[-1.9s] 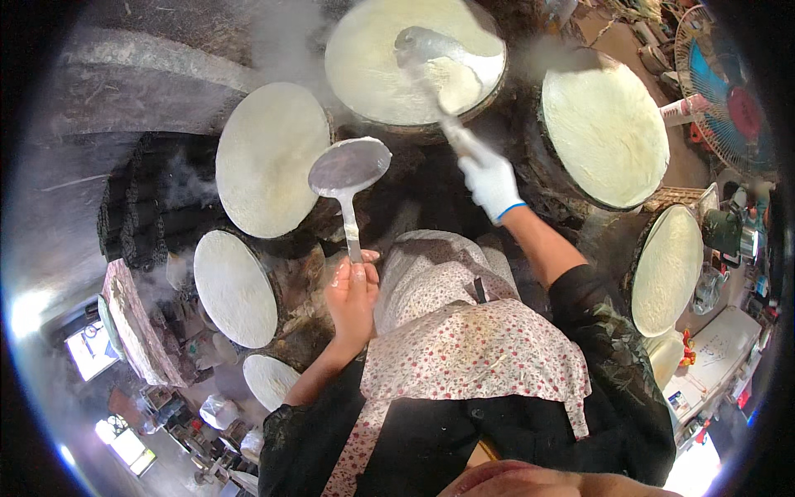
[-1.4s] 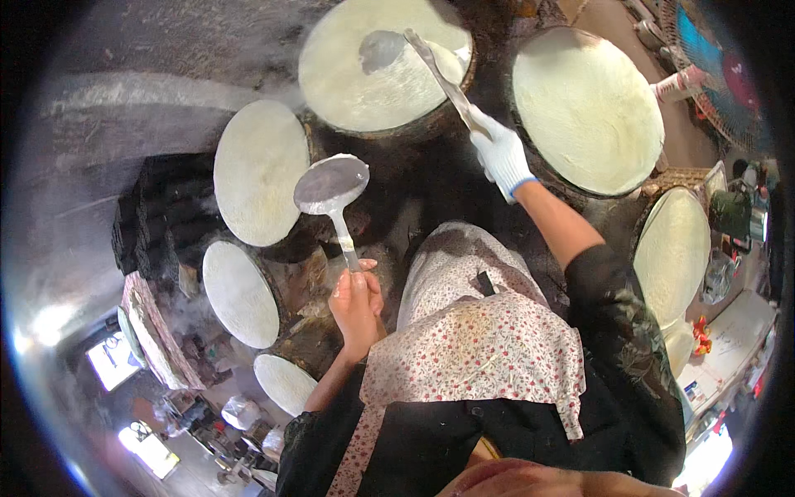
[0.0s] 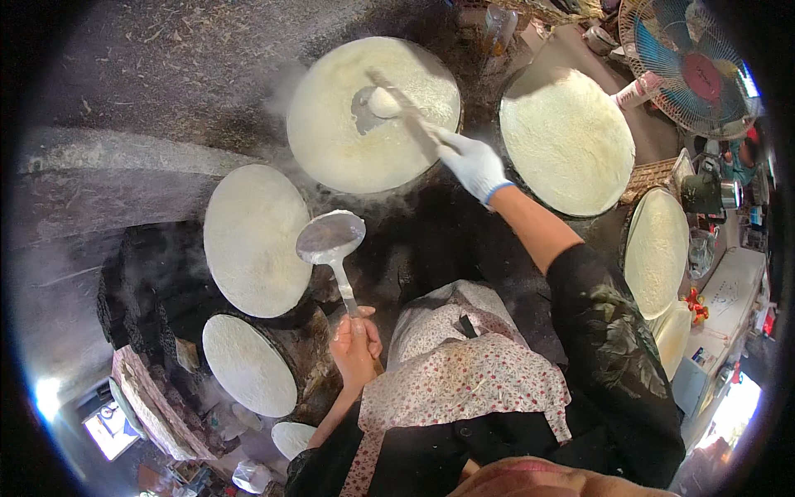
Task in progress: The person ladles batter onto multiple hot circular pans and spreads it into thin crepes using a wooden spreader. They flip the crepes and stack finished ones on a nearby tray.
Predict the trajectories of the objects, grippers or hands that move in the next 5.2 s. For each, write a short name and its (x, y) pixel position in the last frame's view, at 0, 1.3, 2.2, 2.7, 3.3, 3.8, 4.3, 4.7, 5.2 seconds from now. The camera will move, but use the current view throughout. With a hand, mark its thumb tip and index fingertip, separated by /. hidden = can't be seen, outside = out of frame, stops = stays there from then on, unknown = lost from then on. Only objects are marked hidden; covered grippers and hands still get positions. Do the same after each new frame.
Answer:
metal ladle with wooden handle: (343, 281) (327, 299) (347, 203) (296, 221) (417, 105) (439, 97) (375, 170) (396, 255) (474, 332)
long flat wooden spreader: (407, 109) (380, 135) (378, 159) (371, 186) (478, 126) (470, 112) (405, 179) (627, 179) (561, 127)
left hand: (357, 317)/(370, 311) (339, 328)/(349, 313) (348, 204)/(352, 201) (286, 229)/(300, 210) (420, 107)/(419, 105) (443, 99)/(446, 97) (365, 175)/(385, 153) (388, 271)/(403, 244) (470, 351)/(474, 319)
right hand: (447, 147)/(446, 130) (419, 162)/(416, 148) (419, 196)/(419, 180) (416, 221)/(415, 200) (492, 184)/(496, 166) (500, 168)/(499, 151) (444, 219)/(432, 192) (607, 216)/(608, 195) (582, 192)/(584, 189)

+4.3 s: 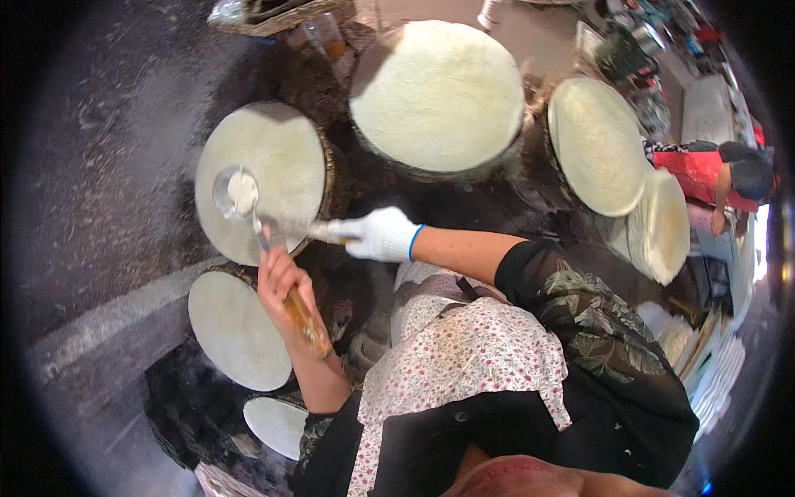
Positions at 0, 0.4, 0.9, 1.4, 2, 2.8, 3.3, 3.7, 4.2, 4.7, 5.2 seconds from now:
metal ladle with wooden handle: (266, 246) (321, 302) (418, 334) (405, 356) (441, 355) (541, 365) (524, 378) (523, 375) (574, 365) (543, 393) (493, 422)
long flat wooden spreader: (304, 229) (518, 97) (420, 91) (466, 59) (648, 100) (596, 149) (668, 138) (714, 246) (681, 267) (612, 223) (476, 430)
thin round crepe: (436, 96) (436, 96) (436, 96) (432, 77) (566, 110) (586, 140) (602, 121) (683, 190) (650, 204) stops
thin round crepe: (598, 145) (598, 145) (598, 145) (598, 145) (598, 145) (600, 167) (601, 181) hidden hidden hidden hidden
left hand: (260, 256)/(266, 227) (319, 319)/(323, 289) (421, 353)/(414, 323) (410, 375)/(402, 348) (442, 375)/(439, 345) (541, 382)/(539, 355) (524, 392)/(521, 365) (521, 392)/(521, 363) (570, 380)/(574, 353) (542, 406)/(540, 397) (494, 422)/(486, 426)
right hand: (356, 242)/(335, 224) (519, 144)/(507, 124) (479, 137)/(481, 131) (503, 106)/(503, 103) (632, 132)/(633, 124) (598, 218)/(604, 187) (652, 169)/(652, 161) (721, 225)/(716, 225) (672, 261)/(669, 261) (622, 267)/(624, 244) (489, 416)/(477, 414)

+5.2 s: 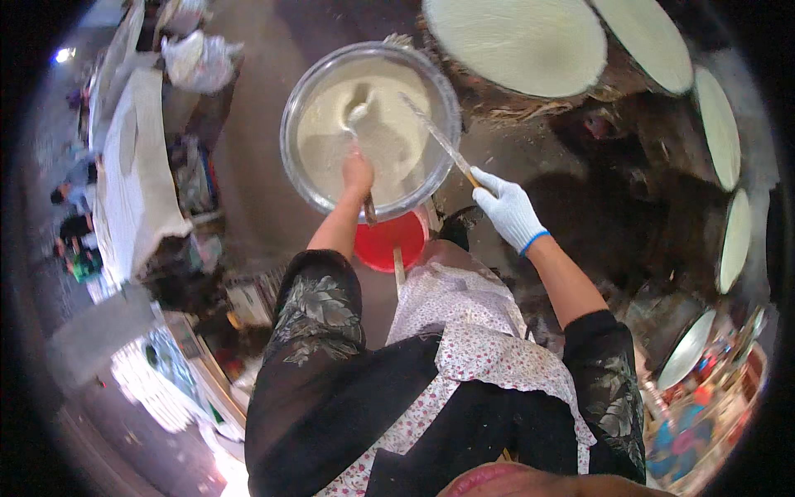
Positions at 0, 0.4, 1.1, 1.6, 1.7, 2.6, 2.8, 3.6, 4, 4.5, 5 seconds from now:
metal ladle with wooden handle: (356, 149) (378, 159) (156, 148) (249, 185) (249, 172) (725, 287) (702, 335) (680, 347) (705, 321) (703, 304) (717, 293)
long flat wooden spreader: (443, 143) (405, 153) (213, 83) (330, 49) (366, 32) (674, 352) (650, 382) (645, 353) (649, 361) (667, 353) (655, 365)
left hand: (357, 152)/(355, 135) (378, 155)/(376, 159) (141, 144)/(155, 188) (245, 187)/(239, 208) (243, 167)/(239, 185) (725, 279)/(727, 286) (703, 331)/(700, 335) (681, 337)/(685, 348) (703, 313)/(704, 317) (704, 291)/(704, 295) (715, 285)/(717, 290)
right hand: (479, 188)/(477, 168) (434, 189)/(434, 176) (348, 200)/(328, 137) (424, 178)/(421, 127) (448, 169)/(447, 120) (649, 351)/(653, 352) (634, 373)/(635, 376) (647, 330)/(637, 340) (653, 339)/(646, 348) (660, 340)/(653, 346) (656, 346)/(651, 353)

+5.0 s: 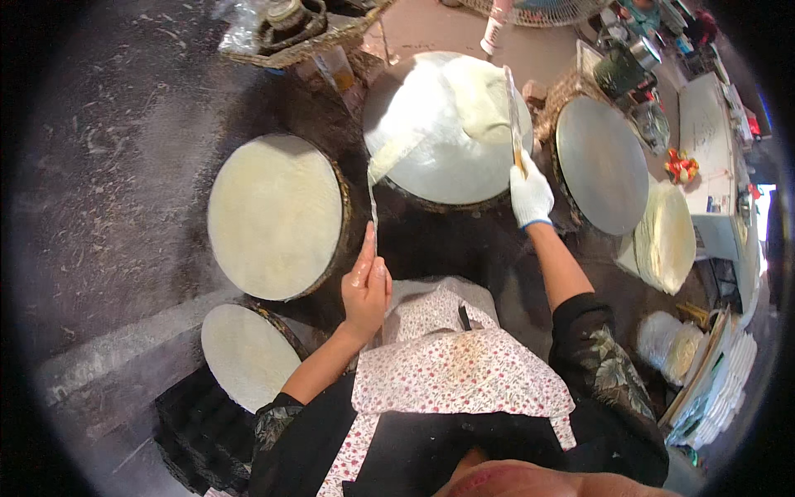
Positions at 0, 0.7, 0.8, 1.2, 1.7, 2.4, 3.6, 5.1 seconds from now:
metal ladle with wooden handle: (374, 214) (387, 220) (391, 218) (402, 239) (417, 258) (413, 271) (400, 225) (305, 295)
long flat wooden spreader: (514, 122) (492, 105) (459, 118) (441, 116) (486, 117) (453, 136) (464, 163) (440, 192)
left hand: (382, 256)/(371, 220) (401, 266)/(384, 230) (406, 267)/(388, 233) (424, 278)/(397, 250) (443, 285)/(412, 262) (441, 297)/(411, 278) (424, 256)/(402, 235) (334, 332)/(305, 294)
right hand: (500, 158)/(506, 143) (489, 149)/(492, 131) (481, 151)/(481, 133) (479, 150)/(473, 133) (494, 139)/(487, 130) (494, 145)/(480, 132) (517, 176)/(503, 163) (434, 224)/(436, 195)

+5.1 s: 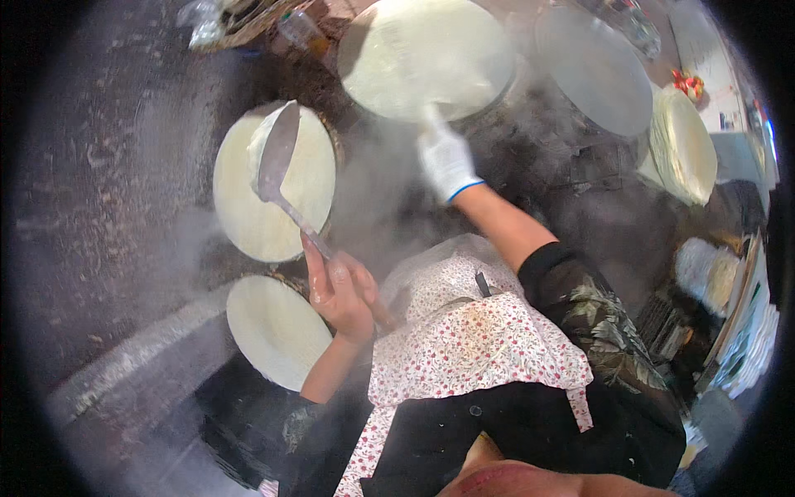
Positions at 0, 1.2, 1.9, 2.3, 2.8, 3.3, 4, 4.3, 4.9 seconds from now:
metal ladle with wooden handle: (302, 226) (397, 167) (407, 152) (397, 88) (438, 119) (405, 143) (449, 45) (493, 60) (474, 44)
long flat wooden spreader: (431, 112) (458, 130) (460, 60) (446, 61) (440, 86) (506, 107) (491, 86) (568, 115) (539, 127)
left hand: (337, 260)/(303, 228) (429, 204)/(385, 173) (435, 197)/(399, 165) (412, 109)/(385, 96) (430, 129)/(438, 127) (390, 154)/(396, 172) (431, 44)/(432, 50) (495, 61)/(490, 49) (472, 59)/(473, 43)
right hand: (433, 144)/(429, 117) (491, 138)/(476, 113) (493, 115)/(486, 102) (487, 94)/(476, 84) (487, 124)/(475, 109) (505, 142)/(506, 121) (508, 150)/(511, 114) (560, 158)/(571, 133) (527, 162)/(542, 149)

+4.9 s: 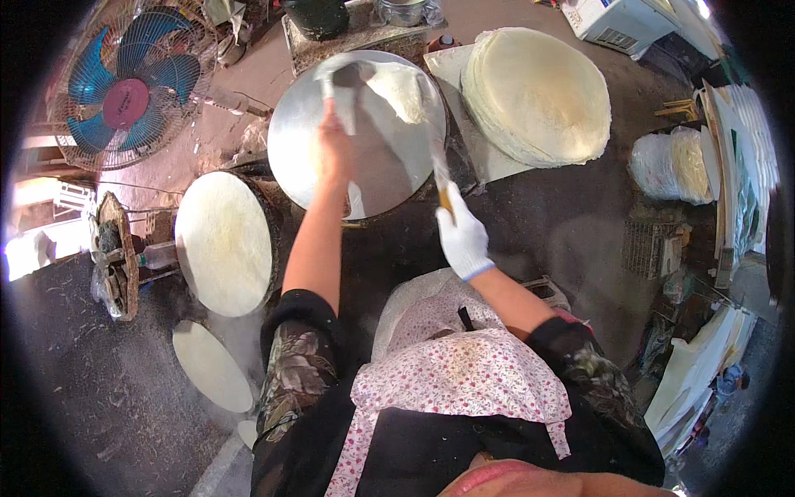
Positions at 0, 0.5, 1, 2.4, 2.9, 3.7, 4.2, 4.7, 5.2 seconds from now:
metal ladle with wooden handle: (330, 106) (337, 201) (336, 230) (397, 223) (408, 222) (413, 228) (417, 237) (338, 216) (369, 212)
long flat wooden spreader: (437, 155) (417, 99) (464, 93) (444, 61) (374, 93) (382, 116) (424, 84) (358, 125) (410, 139)
left hand: (337, 125)/(330, 103) (353, 243)/(336, 210) (356, 272)/(338, 235) (425, 262)/(398, 234) (440, 260)/(414, 236) (446, 260)/(419, 239) (449, 267)/(422, 248) (374, 238)/(344, 222) (403, 233)/(373, 217)
right hand: (441, 203)/(453, 176) (443, 163)/(449, 140) (452, 141)/(456, 123) (454, 108)/(446, 92) (438, 115)/(422, 101) (446, 114)/(426, 106) (440, 102)/(424, 94) (434, 119)/(414, 114) (479, 137)/(461, 125)

